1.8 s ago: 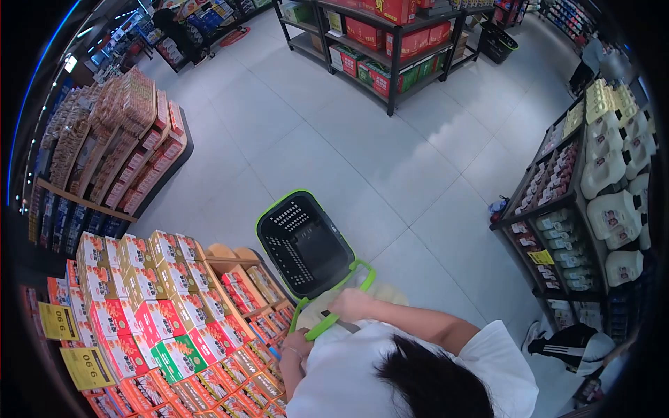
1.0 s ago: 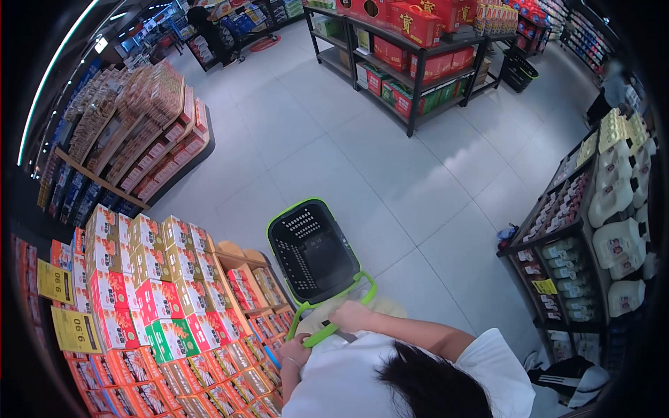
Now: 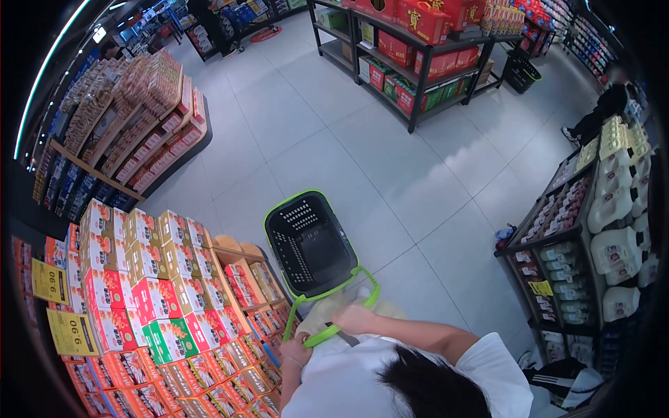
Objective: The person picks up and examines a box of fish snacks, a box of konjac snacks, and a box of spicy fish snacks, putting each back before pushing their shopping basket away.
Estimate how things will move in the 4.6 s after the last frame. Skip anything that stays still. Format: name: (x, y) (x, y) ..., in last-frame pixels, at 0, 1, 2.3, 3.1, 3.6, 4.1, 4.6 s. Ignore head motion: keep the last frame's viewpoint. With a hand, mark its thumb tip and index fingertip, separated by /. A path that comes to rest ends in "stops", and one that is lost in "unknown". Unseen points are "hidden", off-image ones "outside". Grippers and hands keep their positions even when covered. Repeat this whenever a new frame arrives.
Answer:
black shopping basket with green handle: (310, 246) (291, 268) (296, 282) (295, 276) stops
red and white konjac snack box: (207, 330) (207, 330) (202, 323) (210, 330) (301, 350) (302, 343) (300, 343)
left hand: (310, 342)/(308, 337) (284, 365)/(279, 363) (209, 345)/(190, 340) (209, 352)/(181, 347) (257, 358)/(255, 343) (266, 354)/(270, 345) (269, 359)/(272, 348)
right hand: (340, 326)/(341, 322) (326, 352)/(330, 345) (298, 364)/(307, 361) (300, 362)/(306, 361) (310, 335)/(303, 344) (297, 353)/(301, 345) (294, 353)/(298, 344)

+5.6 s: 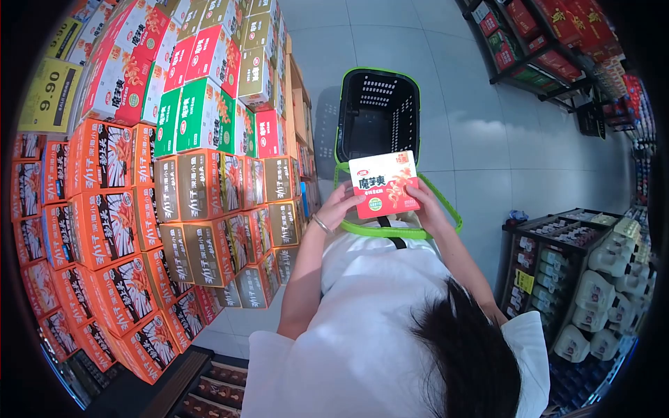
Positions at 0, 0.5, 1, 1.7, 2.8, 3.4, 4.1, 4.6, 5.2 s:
red and white konjac snack box: (385, 184) (381, 186) (382, 186) (393, 192) (256, 117) (257, 118) (255, 119) stops
left hand: (365, 196)/(362, 181) (360, 200)/(358, 177) (363, 189)/(354, 164) (393, 196)/(394, 160) (267, 124)/(233, 115) (268, 126)/(237, 119) (271, 142)/(258, 125) (277, 147)/(258, 125) (307, 134)/(271, 111)
right hand: (408, 186)/(404, 178) (405, 189)/(401, 175) (408, 190)/(405, 175) (417, 204)/(410, 177) (418, 189)/(406, 183) stops

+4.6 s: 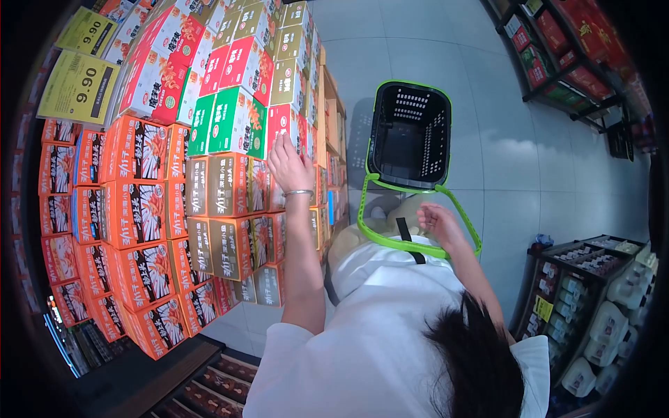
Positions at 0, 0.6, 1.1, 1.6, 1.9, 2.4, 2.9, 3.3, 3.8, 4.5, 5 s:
orange fish snack box: (156, 329) (156, 329) (156, 329) (156, 329) (156, 329) (156, 329) (156, 329) (156, 329) (156, 329) (160, 327) (234, 271)
left hand: (304, 156)/(286, 134) (332, 146)/(298, 123) (442, 237)/(443, 210) (402, 218)/(398, 206) (365, 199)/(364, 189) (278, 244)/(273, 234) (214, 276)/(199, 268) (159, 303)/(146, 302) (144, 334)/(133, 353) (155, 335)/(141, 349) (224, 315)/(176, 300)
right hand: (432, 207)/(423, 205) (435, 206)/(426, 207) (447, 198)/(425, 201) (433, 203)/(421, 204) (433, 205)/(422, 204) (430, 203)/(422, 202) (425, 202)/(418, 202) (425, 201)/(418, 201) (427, 202)/(423, 201) (427, 199)/(423, 199) (427, 195)/(419, 195)

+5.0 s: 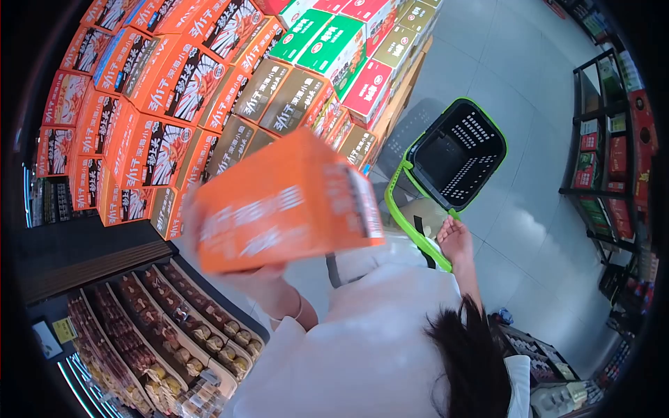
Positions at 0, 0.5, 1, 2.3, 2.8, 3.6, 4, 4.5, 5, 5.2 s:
orange fish snack box: (287, 204) (437, 203) (439, 210) (445, 218) (439, 215) (446, 204) (443, 201) stops
left hand: (277, 260)/(199, 208) (444, 189)/(431, 162) (436, 190)/(424, 169) (437, 205)/(436, 188) (431, 203)/(428, 183) (432, 209)/(435, 181) (423, 201)/(428, 176) (428, 196)/(433, 176) (426, 190)/(430, 180) (426, 190)/(429, 183)
right hand: (456, 221)/(450, 218) (477, 212)/(453, 205) (466, 216)/(453, 210) (472, 223)/(459, 217) (466, 221)/(455, 214) (474, 216)/(454, 207) (474, 212)/(457, 203) (468, 214)/(458, 206) (467, 213)/(450, 208) (468, 214)/(448, 209)

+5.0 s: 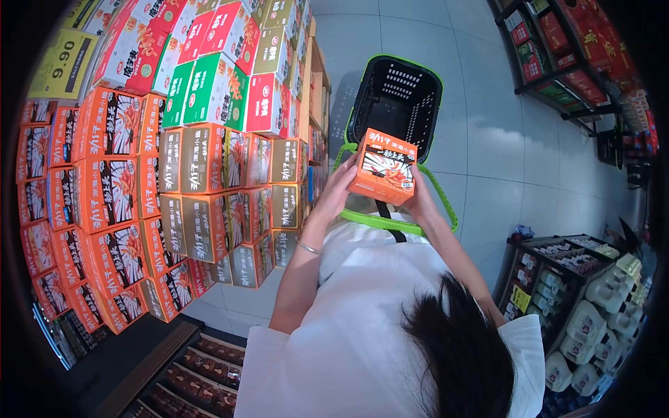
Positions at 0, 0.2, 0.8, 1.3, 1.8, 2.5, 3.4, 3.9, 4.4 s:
left hand: (355, 167)/(359, 154) (355, 168)/(360, 157) (359, 170)/(364, 162) (353, 170)/(361, 163) (354, 171)/(360, 162) (360, 178)/(357, 158) (354, 179)/(356, 164) (359, 179)/(360, 165) (362, 180)/(364, 165)
right hand: (413, 166)/(396, 169) (414, 166)/(395, 170) (417, 169)/(398, 175) (415, 173)/(397, 177) (416, 174)/(401, 175) (412, 178)/(404, 167) (407, 177)/(402, 164) (412, 177)/(407, 162) (414, 178)/(409, 164)

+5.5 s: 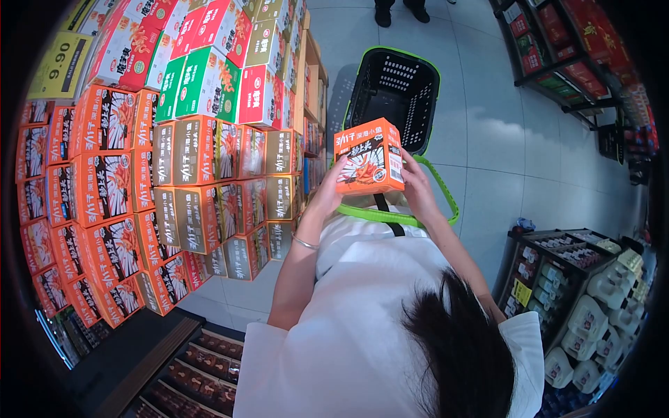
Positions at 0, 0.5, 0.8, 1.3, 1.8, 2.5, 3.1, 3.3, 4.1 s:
orange fish snack box: (369, 158) (369, 157) (367, 157) (366, 157) (365, 156) (364, 158) (363, 162) (364, 161) (345, 143)

